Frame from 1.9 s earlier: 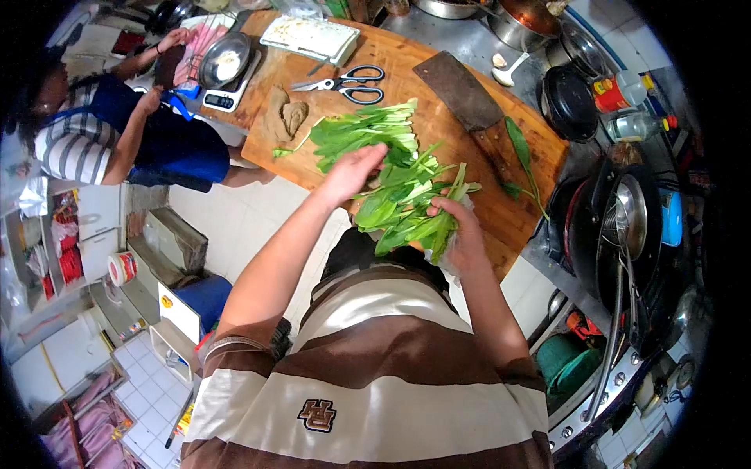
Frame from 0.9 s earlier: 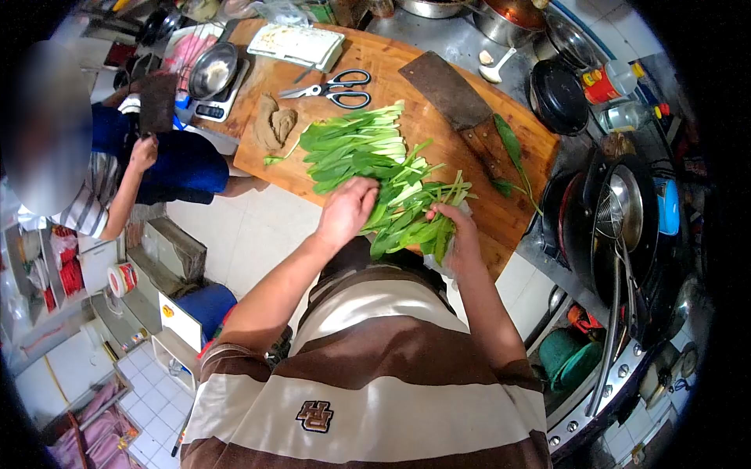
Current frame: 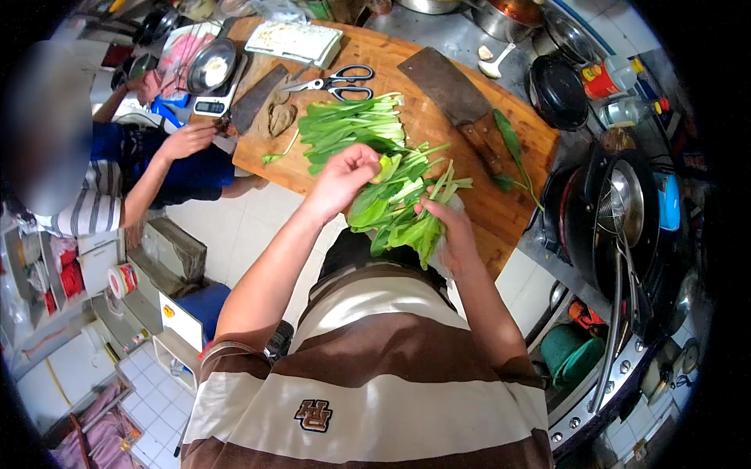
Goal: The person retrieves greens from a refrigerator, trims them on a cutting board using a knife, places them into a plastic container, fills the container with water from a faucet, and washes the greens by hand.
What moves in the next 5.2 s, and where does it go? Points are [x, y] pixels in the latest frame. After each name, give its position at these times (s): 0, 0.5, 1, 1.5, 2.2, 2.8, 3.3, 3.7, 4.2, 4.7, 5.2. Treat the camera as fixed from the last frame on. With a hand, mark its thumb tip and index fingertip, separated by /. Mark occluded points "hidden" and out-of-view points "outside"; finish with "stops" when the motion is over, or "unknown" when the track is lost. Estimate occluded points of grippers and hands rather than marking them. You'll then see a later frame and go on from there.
bunch of yellowish-green leaves: [427, 225] [448, 218] [463, 223] [430, 220] [417, 209] [394, 207] [408, 209] [408, 204] [392, 195] [399, 195] [400, 195]
left hand: [378, 168]/[378, 167] [369, 213]/[369, 202] [362, 195]/[358, 188] [405, 211]/[405, 209] [400, 200]/[406, 178] [314, 138]/[314, 140] [354, 173]/[352, 161] [340, 165]/[335, 154] [358, 175]/[354, 172] [325, 116]/[324, 102] [386, 195]/[380, 189]
right hand: [430, 204]/[426, 191] [452, 198]/[448, 196] [470, 203]/[462, 202] [436, 199]/[426, 196] [423, 180]/[420, 175] [403, 177]/[391, 178] [422, 180]/[410, 180] [420, 170]/[418, 166] [405, 164]/[395, 160] [412, 170]/[402, 168] [401, 167]/[394, 168]

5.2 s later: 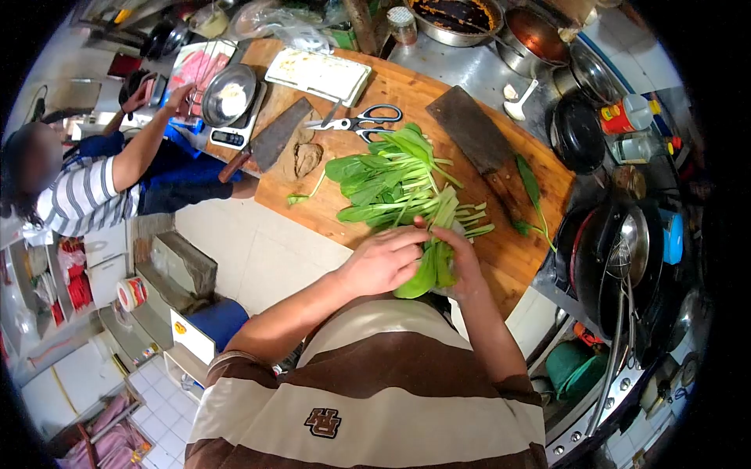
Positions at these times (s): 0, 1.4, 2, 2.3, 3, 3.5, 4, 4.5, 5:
bunch of yellowish-green leaves: [432, 254] [446, 258] [441, 255] [439, 253] [428, 257] [441, 258] [446, 255] [450, 259] [459, 263]
left hand: [421, 260]/[416, 253] [410, 157]/[407, 149] [416, 161]/[414, 153] [396, 149]/[404, 152] [415, 234]/[418, 225] [384, 151]/[377, 148] [394, 210]/[392, 203] [349, 184]/[341, 178] [354, 202]/[363, 191]
right hand: [434, 228]/[427, 227] [461, 236]/[456, 226] [455, 233]/[451, 227] [452, 229]/[445, 226] [439, 232]/[433, 224] [453, 232]/[446, 229] [457, 231]/[452, 228] [462, 234]/[456, 234] [474, 238]/[467, 238]

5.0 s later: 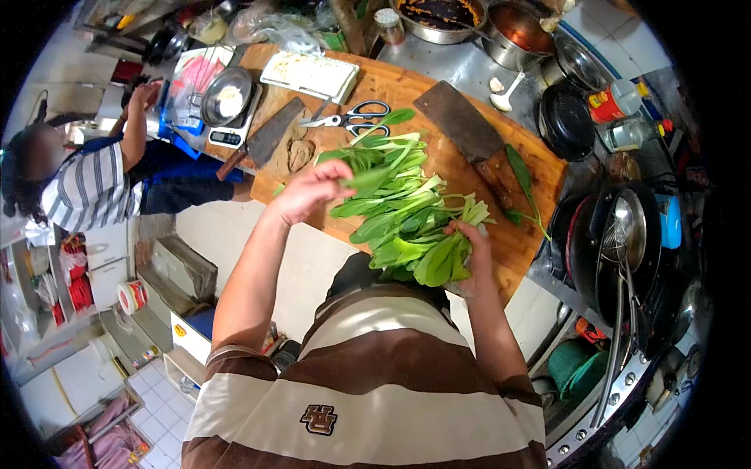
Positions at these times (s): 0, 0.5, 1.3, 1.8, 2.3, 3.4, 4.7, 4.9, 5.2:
bunch of yellowish-green leaves: [448, 249] [448, 251] [452, 254] [488, 261] [452, 285] [443, 260] [486, 256] [490, 262] [477, 274]
small green sprig with pale stem: [294, 190] [294, 190] [294, 190] [294, 190] [294, 190] [294, 190] [304, 190] [308, 193] [361, 248]
left hand: [342, 189]/[350, 178] [342, 172]/[341, 160] [367, 177]/[362, 175] [374, 185]/[377, 169] [451, 262]/[456, 252] [431, 239]/[432, 232] [304, 193]/[302, 186] [310, 196]/[309, 188] [372, 256]/[362, 246]
right hand: [462, 222]/[455, 223] [462, 224]/[454, 226] [467, 227]/[459, 227] [504, 235]/[497, 226] [467, 261]/[455, 249] [454, 235]/[453, 228] [501, 227]/[493, 227] [508, 233]/[499, 230] [485, 248]/[479, 243]

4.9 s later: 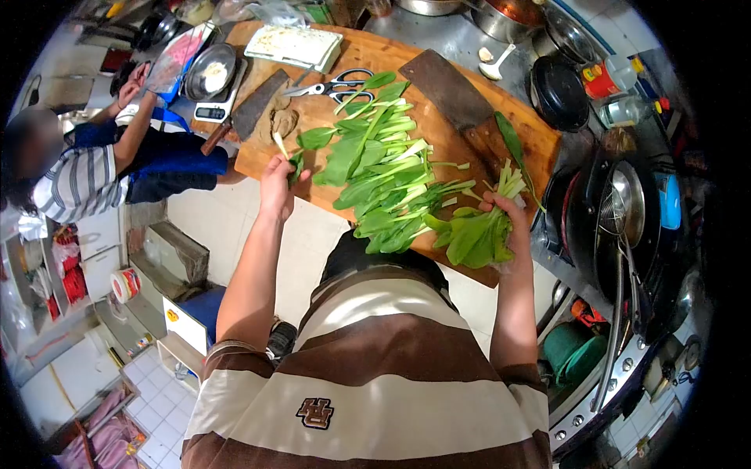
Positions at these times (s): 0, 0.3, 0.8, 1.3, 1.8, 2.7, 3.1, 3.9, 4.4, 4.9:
bunch of yellowish-green leaves: [481, 227] [467, 240] [418, 252] [430, 237] [406, 239] [406, 227] [454, 209] [386, 208] [386, 206] [477, 200]
small green sprig with pale stem: [290, 159] [344, 214] [347, 213] [331, 193] [352, 207] [340, 190] [289, 176] [344, 186] [301, 178] [326, 211]
left hand: [292, 163]/[292, 155] [356, 223]/[346, 213] [357, 198]/[359, 200] [350, 202]/[348, 197] [361, 215]/[366, 204] [352, 191]/[356, 184] [301, 178]/[304, 179] [353, 189]/[346, 183] [316, 179]/[315, 177] [336, 217]/[338, 217]
right hand: [500, 196]/[489, 194] [475, 213]/[469, 208] [405, 241]/[400, 227] [426, 219]/[422, 210] [398, 211]/[388, 212] [396, 207]/[395, 198] [463, 177]/[459, 177] [389, 174]/[389, 173] [387, 175]/[388, 175] [508, 172]/[493, 170]

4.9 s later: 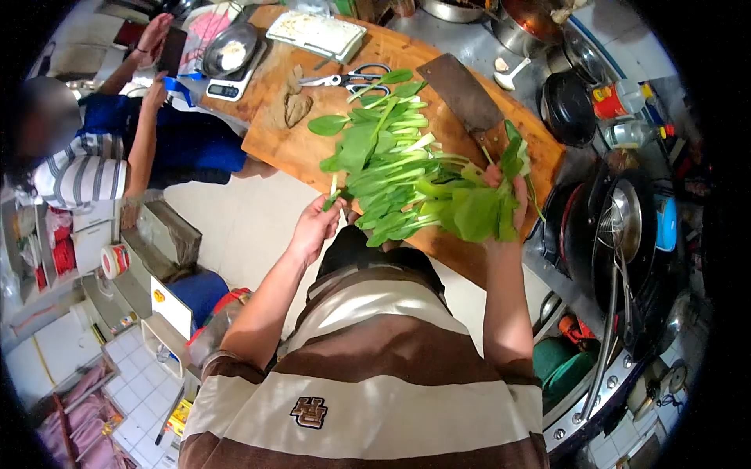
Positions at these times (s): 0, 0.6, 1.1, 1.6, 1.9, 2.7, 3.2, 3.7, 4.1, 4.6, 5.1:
bunch of yellowish-green leaves: [481, 202] [439, 183] [457, 244] [456, 399] [432, 436] [396, 434] [378, 419] stops
clear rectangular plastic container: hidden hidden hidden hidden hidden hidden hidden hidden hidden [532, 408] [518, 413]
left hand: [342, 204]/[343, 205] [447, 199]/[455, 189] [481, 317]/[490, 313] outside outside outside [405, 449]/[405, 445] [474, 438]/[477, 431] [502, 404]/[503, 400] [534, 399]/[542, 400] [522, 414]/[525, 414]
right hand: [516, 175]/[501, 172] [472, 204]/[475, 190] [470, 334]/[478, 318] outside/[440, 463] outside outside [369, 456]/[372, 451] [351, 400]/[352, 398] [379, 371]/[381, 366] [451, 316]/[454, 308] [451, 309]/[455, 300]

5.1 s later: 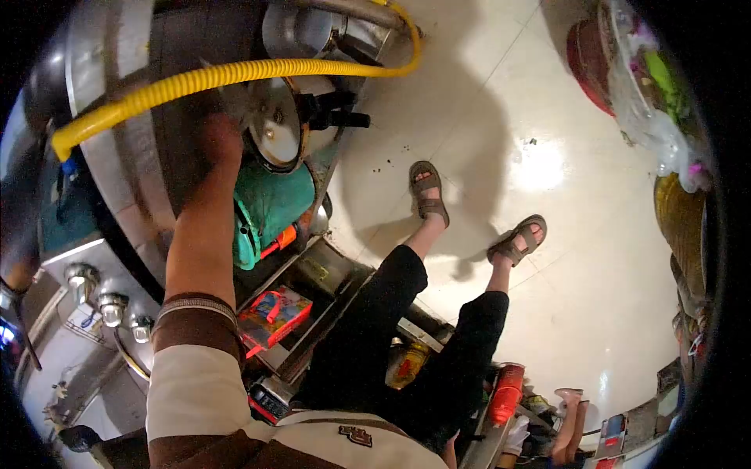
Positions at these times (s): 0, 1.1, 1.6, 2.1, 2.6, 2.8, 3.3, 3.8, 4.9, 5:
clear rectangular plastic container: [241, 103] outside outside outside outside outside outside outside outside outside
left hand: [228, 117]/[223, 118] outside outside outside outside outside outside outside outside outside
right hand: [453, 408]/[449, 409] outside outside outside outside outside outside outside outside outside

